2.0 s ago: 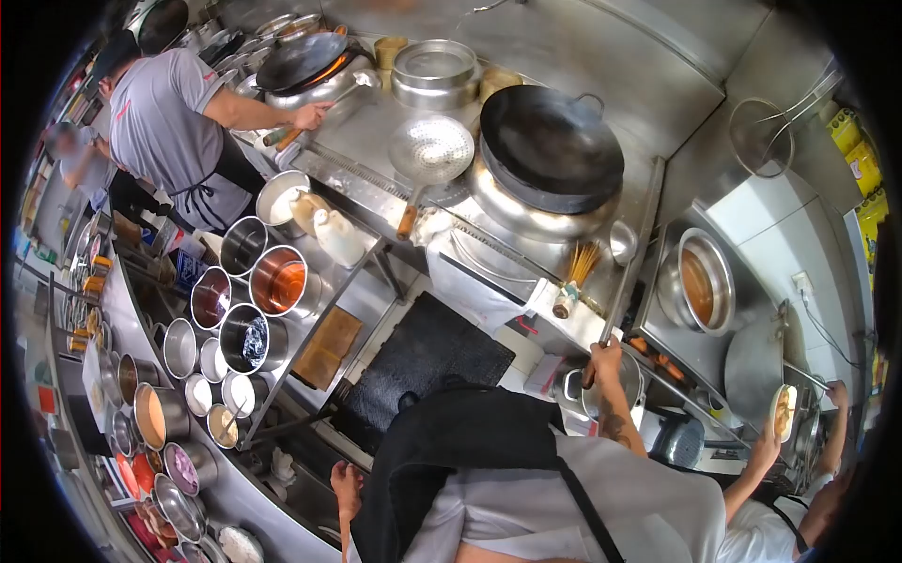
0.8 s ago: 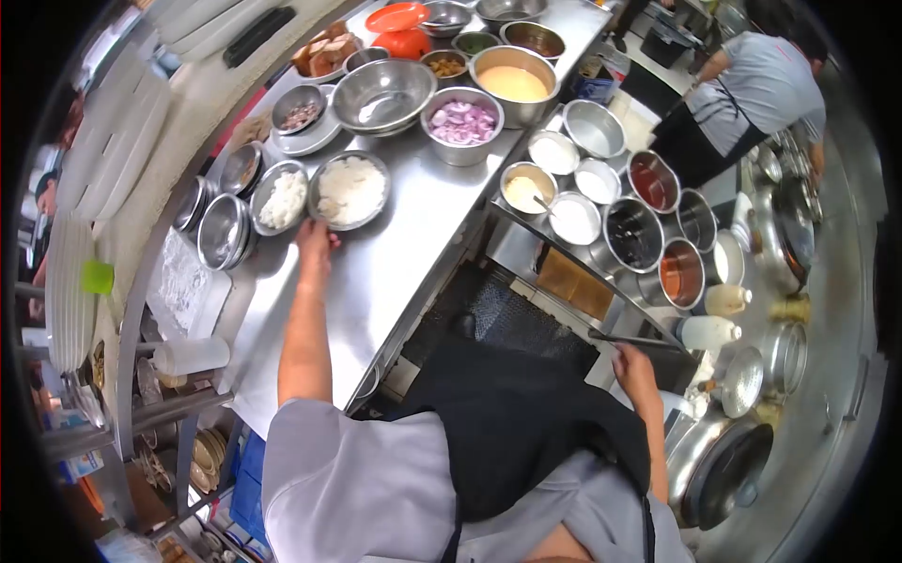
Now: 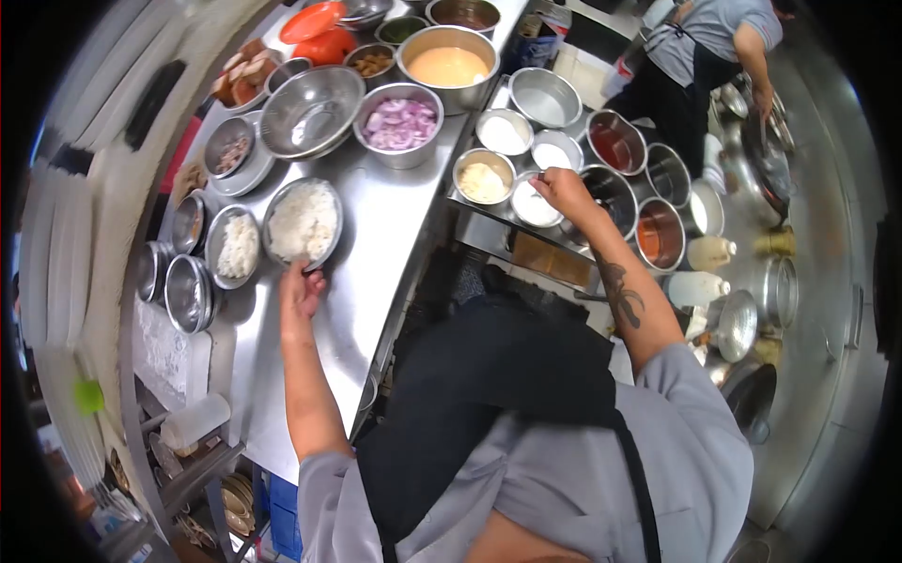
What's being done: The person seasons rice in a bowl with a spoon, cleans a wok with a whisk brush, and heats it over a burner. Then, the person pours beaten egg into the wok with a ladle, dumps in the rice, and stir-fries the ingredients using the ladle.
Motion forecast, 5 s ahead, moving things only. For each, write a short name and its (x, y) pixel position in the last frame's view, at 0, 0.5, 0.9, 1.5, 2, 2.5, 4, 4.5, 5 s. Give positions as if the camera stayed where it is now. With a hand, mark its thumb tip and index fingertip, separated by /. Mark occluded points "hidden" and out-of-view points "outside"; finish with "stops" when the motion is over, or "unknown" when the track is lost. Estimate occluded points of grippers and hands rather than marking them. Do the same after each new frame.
steel bowl of white rice: (303, 224) (376, 235) (450, 200) (462, 195) (479, 173) (477, 184) (402, 242) (413, 234) (420, 231)
small metal spoon: (538, 193) (568, 165) (514, 118) (507, 127) (547, 111) (504, 125) (501, 173) stops
left hand: (306, 261)/(309, 260) (380, 280)/(379, 272) (449, 246)/(446, 240) (461, 239)/(452, 232) (473, 212)/(474, 207) (469, 224)/(467, 217) (409, 288)/(410, 286) (417, 282)/(416, 280) (421, 279)/(420, 275)
right hand: (533, 185)/(542, 186) (593, 170)/(588, 164) (529, 119)/(526, 115) (524, 117)/(520, 116) (563, 102)/(555, 101) (522, 117)/(519, 114) (516, 164)/(512, 162) stops

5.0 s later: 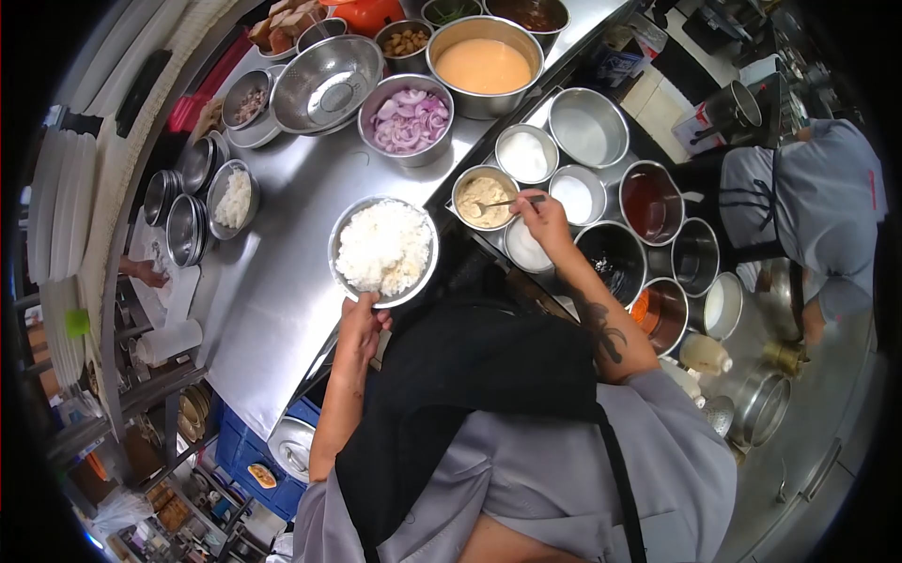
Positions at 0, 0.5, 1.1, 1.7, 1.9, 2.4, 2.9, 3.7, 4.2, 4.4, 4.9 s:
steel bowl of white rice: (383, 251) (422, 232) (385, 253) (408, 236) (399, 241) (274, 280) (267, 283) hidden hidden hidden hidden
small metal spoon: (502, 203) (506, 171) (495, 203) (506, 174) (509, 194) (489, 242) hidden hidden hidden hidden hidden
perforated steel skimmer: (717, 417) (717, 417) (717, 417) (717, 417) (717, 417) (717, 417) (717, 417) (717, 417) (700, 429) (696, 429) (719, 436)
left hand: (376, 294)/(378, 288) (411, 272)/(416, 263) (379, 293)/(383, 284) (402, 277)/(405, 266) (398, 282)/(401, 269) (294, 307)/(299, 298) (372, 314)/(380, 308) (616, 477)/(633, 472) (662, 443)/(671, 440) (671, 448)/(667, 448) (678, 461)/(681, 457)
right hand: (521, 200)/(519, 196) (531, 182)/(528, 171) (510, 201)/(510, 196) (531, 187)/(528, 178) (518, 201)/(518, 193) (494, 274)/(498, 245) (569, 362)/(588, 347) (566, 530)/(563, 534) (546, 536)/(543, 540) (569, 527)/(563, 531) (565, 541)/(560, 535)

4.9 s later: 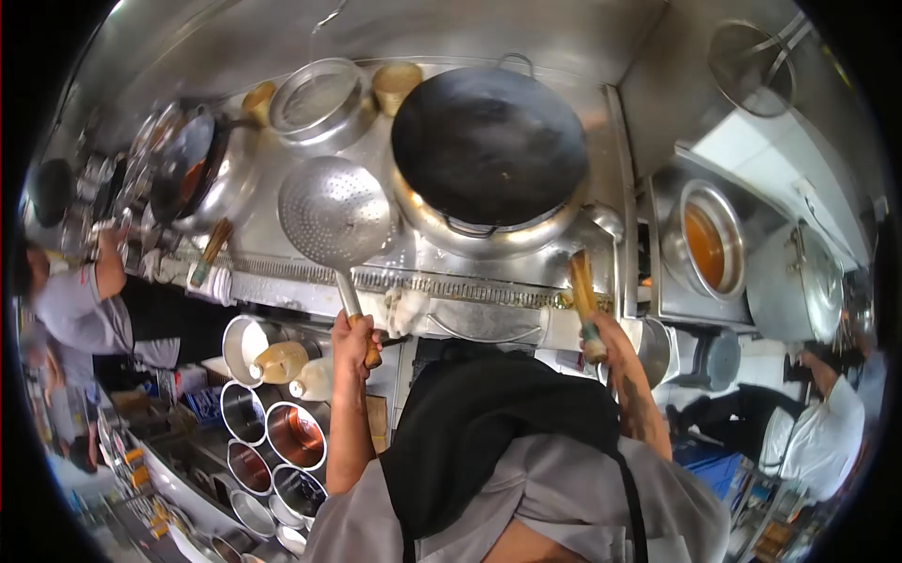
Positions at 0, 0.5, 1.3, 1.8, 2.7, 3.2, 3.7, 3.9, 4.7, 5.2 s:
perforated steel skimmer: (335, 217) (338, 223) (332, 225) (355, 218) stops
bamboo whisk brush: (586, 304) (371, 253) (534, 299) (680, 187) (556, 22) (568, 111) (554, 101) (496, 122) (570, 119) (580, 154)
left hand: (371, 319)/(364, 316) (371, 345)/(362, 334) (360, 330)/(355, 326) (377, 297)/(368, 281) (510, 237)/(501, 240) (501, 240)/(503, 238) (500, 249)/(504, 227) (502, 262)/(498, 228) (497, 273)/(494, 231) (496, 278)/(491, 234)
right hand: (591, 314)/(587, 318) (415, 313)/(404, 273) (545, 325)/(540, 313) (671, 257)/(677, 223) (555, 46)/(564, 43) (564, 142)/(569, 132) (546, 128)/(553, 118) (502, 136)/(512, 132) (560, 143)/(566, 138) (579, 169)/(579, 163)

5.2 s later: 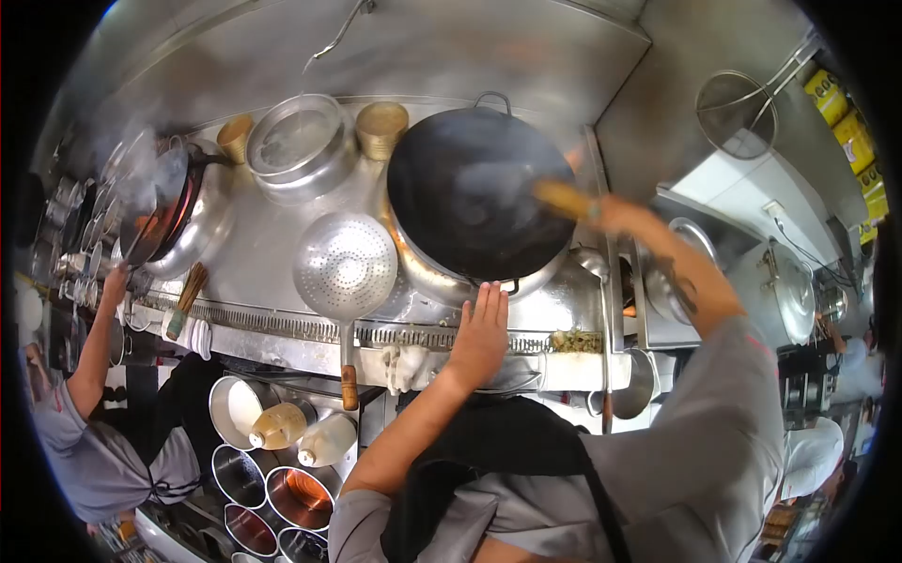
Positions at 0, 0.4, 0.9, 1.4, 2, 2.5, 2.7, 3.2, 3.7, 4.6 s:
bamboo whisk brush: (575, 204) (453, 224) (447, 198) (641, 201) (626, 241) (446, 191) (510, 160) (609, 152) (603, 174) (573, 323)
left hand: (505, 334)/(500, 293) (504, 335)/(501, 294) (504, 343)/(499, 295) (516, 339)/(507, 297) (525, 294)/(516, 301) (518, 292)/(511, 296) (514, 295)/(510, 297) (505, 318)/(505, 283) (517, 310)/(510, 291) (530, 295)/(516, 301)
right hand: (577, 221)/(574, 214) (490, 240)/(489, 225) (465, 218)/(468, 209) (649, 242)/(658, 221) (644, 291)/(644, 273) (474, 209)/(474, 198) (507, 197)/(514, 188) (607, 172)/(615, 173) (619, 214)/(623, 209) (608, 378)/(615, 371)

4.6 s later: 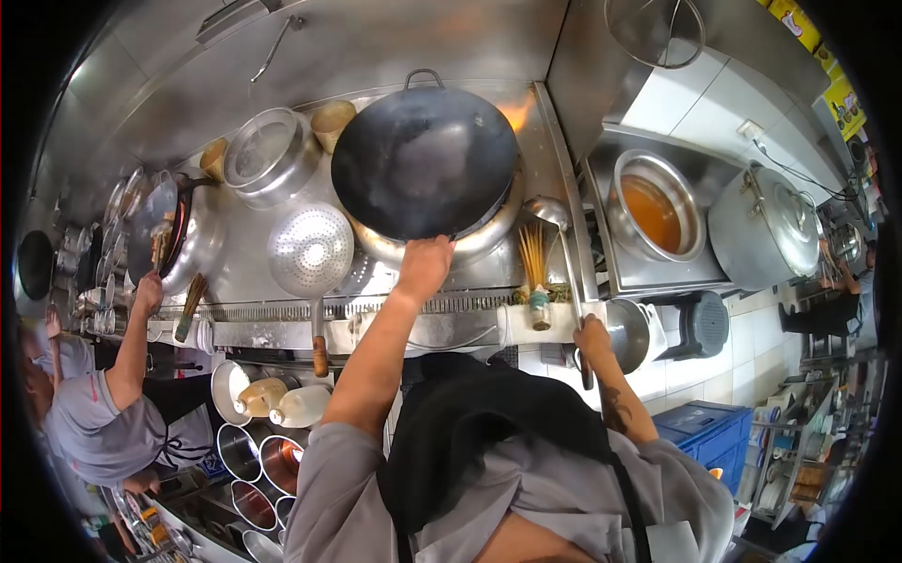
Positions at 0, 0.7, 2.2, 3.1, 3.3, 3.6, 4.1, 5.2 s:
long steel ladle with wooden handle: (572, 276) (661, 216) (702, 242) (515, 197) (606, 198) (709, 260) (723, 291) (544, 291)
left hand: (455, 243)/(443, 251) (469, 251)/(462, 246) (529, 374)/(524, 341) (406, 436)/(399, 440) (406, 437)/(399, 441) (427, 424)/(419, 429) (439, 430)/(431, 437) (413, 491)/(420, 498)
right hand: (580, 327)/(588, 320) (657, 300)/(653, 285) (730, 306)/(711, 294) (553, 259)/(550, 240) (637, 264)/(626, 249) (695, 305)/(690, 295) (712, 314)/(706, 312) (566, 281)/(557, 280)

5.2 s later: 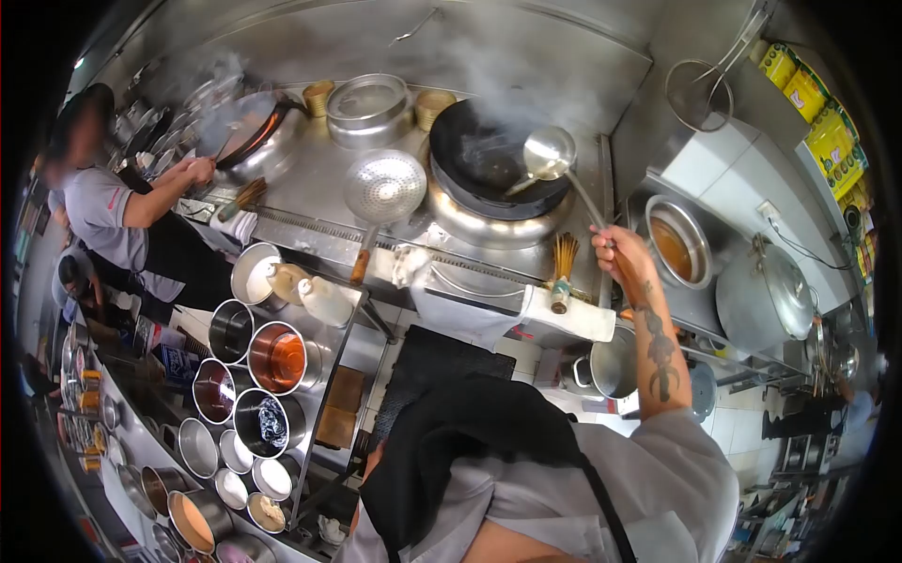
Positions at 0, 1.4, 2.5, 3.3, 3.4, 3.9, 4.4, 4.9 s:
long steel ladle with wooden handle: (592, 208) (582, 268) outside (203, 543) (203, 548) (200, 560) (199, 558) (188, 556)
left hand: (382, 444)/(384, 456) (421, 471)/(423, 477) outside outside outside outside outside outside
right hand: (602, 229)/(595, 229) (597, 305)/(584, 294) outside/(221, 557) (218, 542)/(219, 541) (217, 546)/(220, 545) (196, 553)/(204, 558) (194, 548)/(202, 555) (187, 547)/(195, 552)

